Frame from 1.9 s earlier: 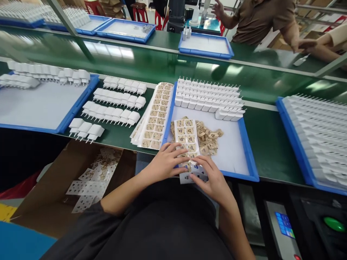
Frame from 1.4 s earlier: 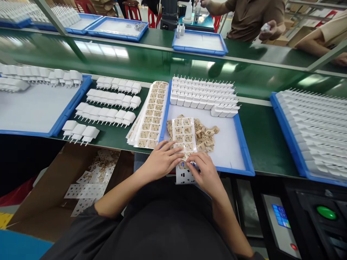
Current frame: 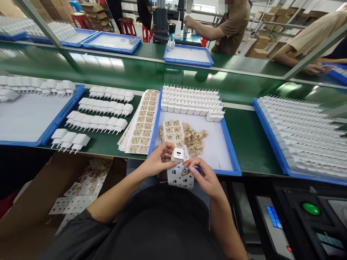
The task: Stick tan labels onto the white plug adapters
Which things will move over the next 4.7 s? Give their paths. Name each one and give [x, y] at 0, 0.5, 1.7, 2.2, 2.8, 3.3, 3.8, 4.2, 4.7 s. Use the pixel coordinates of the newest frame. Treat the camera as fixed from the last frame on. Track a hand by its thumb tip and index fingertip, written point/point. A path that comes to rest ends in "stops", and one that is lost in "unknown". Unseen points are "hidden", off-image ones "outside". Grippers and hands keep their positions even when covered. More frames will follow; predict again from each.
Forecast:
tan label: [185, 172] [184, 165] [181, 158] [180, 159] [179, 159] [180, 159] [178, 162] [179, 161] hidden
left hand: [180, 164]/[176, 151] [179, 164]/[179, 149] [178, 164]/[182, 151] [179, 164]/[183, 152] [179, 164]/[183, 153] [179, 166]/[181, 154] [179, 165]/[180, 158] [180, 167]/[179, 158] [177, 163]/[177, 152]
right hand: [192, 167]/[190, 169] [188, 160]/[188, 160] [186, 154]/[187, 154] [185, 155]/[186, 154] [183, 155]/[185, 155] [187, 153]/[189, 149] [181, 155]/[183, 152] [184, 156]/[182, 153] [202, 152]/[203, 146]

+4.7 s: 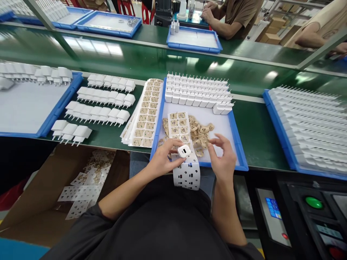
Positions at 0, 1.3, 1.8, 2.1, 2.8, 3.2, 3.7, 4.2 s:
white backing sheet of tan labels: [184, 149] [181, 157] [183, 164] [183, 164] [181, 167] stops
white plug adapter: [184, 151] [92, 133] stops
white plug adapter: [218, 109] [218, 109] [218, 109] [218, 109] [221, 108] [202, 137] [187, 146] [186, 149]
tan label: hidden hidden [186, 160] [187, 159] [191, 168] [189, 165] [189, 160] [192, 160]
left hand: [183, 158]/[183, 147] [162, 146]/[164, 140] [184, 159]/[186, 154] [183, 156]/[185, 153] [221, 110]/[222, 103] [198, 134]/[194, 120] [181, 141]/[182, 139] [187, 156]/[186, 142]
right hand: [210, 147]/[210, 140] [186, 163]/[188, 151] [190, 161]/[189, 157] [194, 163]/[191, 163] [198, 164]/[195, 166] [196, 163]/[193, 164] [202, 157]/[198, 158] [199, 155]/[196, 156]

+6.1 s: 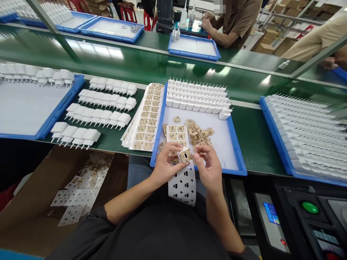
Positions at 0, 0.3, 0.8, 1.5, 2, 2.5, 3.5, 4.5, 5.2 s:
white plug adapter: [185, 155] [184, 155] [184, 157] [178, 149] [97, 138] [100, 137] stops
white plug adapter: [224, 114] [224, 114] [224, 114] [224, 114] [224, 114] [224, 114] [224, 114] [230, 107] [182, 156]
tan label: hidden hidden hidden hidden hidden hidden [178, 165] [186, 177] [188, 165]
left hand: [188, 163]/[182, 152] [187, 164]/[182, 155] [187, 166]/[182, 156] [184, 157]/[178, 146] [107, 135]/[101, 129] [151, 152]/[152, 144] [174, 165]/[178, 158] [227, 117]/[229, 119] [179, 160]/[182, 150]
right hand: [192, 154]/[194, 148] [188, 155]/[188, 152] [189, 155]/[187, 152] [203, 147]/[204, 138] [181, 157]/[177, 153] [183, 159]/[180, 152] [184, 172]/[183, 174] [191, 173]/[191, 176] [194, 164]/[192, 166]

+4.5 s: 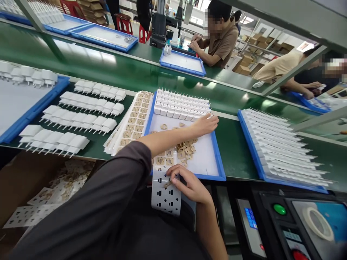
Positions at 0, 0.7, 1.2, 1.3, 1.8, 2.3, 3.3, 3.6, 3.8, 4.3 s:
white plug adapter: [212, 118] [165, 162] [163, 162] stops
tan label: [168, 183] [171, 171] [165, 163] [166, 162] [166, 164] [165, 163] [164, 161] [163, 162] [163, 164] [163, 165]
left hand: [209, 126]/[211, 128] [163, 166]/[166, 157] [163, 167]/[167, 157] [163, 167]/[167, 157] [163, 167]/[167, 157] [163, 167]/[167, 157] [163, 166]/[164, 158] stops
right hand: [173, 179]/[173, 182] [177, 170]/[175, 172] [171, 160]/[172, 161] [171, 160]/[172, 160] [170, 160]/[172, 161] [170, 161]/[171, 161] [173, 157]/[175, 153] [167, 161]/[166, 156] stops

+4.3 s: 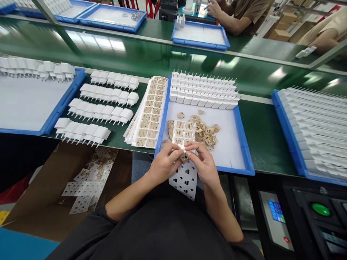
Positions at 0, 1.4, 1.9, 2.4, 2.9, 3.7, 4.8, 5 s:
white plug adapter: [183, 153] [123, 139] [113, 131] [112, 131] hidden hidden hidden hidden
row of white plug adapters: [101, 111] [101, 111] [101, 111] [101, 111] [100, 109] [93, 109] stops
row of white plug adapters: [110, 94] [110, 94] [110, 94] [110, 94] [110, 94] [107, 91] [102, 93] [102, 93]
left hand: [182, 157]/[185, 152] [128, 140]/[122, 127] [116, 134]/[108, 123] [114, 134]/[108, 124] [131, 117]/[122, 104] [139, 105]/[140, 100] [142, 89]/[141, 86] [139, 86]/[137, 84]
right hand: [188, 152]/[186, 151] [186, 158]/[183, 154] [186, 160]/[184, 156] stops

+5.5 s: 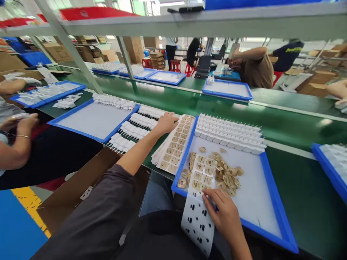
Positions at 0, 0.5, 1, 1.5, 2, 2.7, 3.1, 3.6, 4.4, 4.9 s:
white backing sheet of tan labels: [200, 196] [200, 205] [200, 209] [198, 206] stops
white plug adapter: [198, 133] [198, 133] [198, 133] [198, 133] [199, 133] [208, 185] [203, 184] [204, 184] stops
tan label: hidden hidden [208, 196] [207, 208] [209, 207] [212, 204] [211, 197] [212, 192] [207, 188] [205, 187]
left hand: [177, 124]/[178, 122] [193, 198]/[197, 187] [200, 206]/[207, 197] [204, 180]/[206, 174] [198, 139]/[200, 134] [207, 193]/[210, 177] [206, 195]/[207, 179] [207, 194]/[212, 177] [207, 195]/[210, 183] [206, 195]/[210, 183]
right hand: [205, 195]/[202, 193] [203, 205]/[205, 189] [210, 203]/[209, 200] [215, 207]/[213, 208] [217, 206]/[214, 208] [222, 204]/[217, 204] [219, 194]/[216, 196] [218, 191]/[216, 193] [213, 186]/[212, 186] [211, 185]/[212, 186]

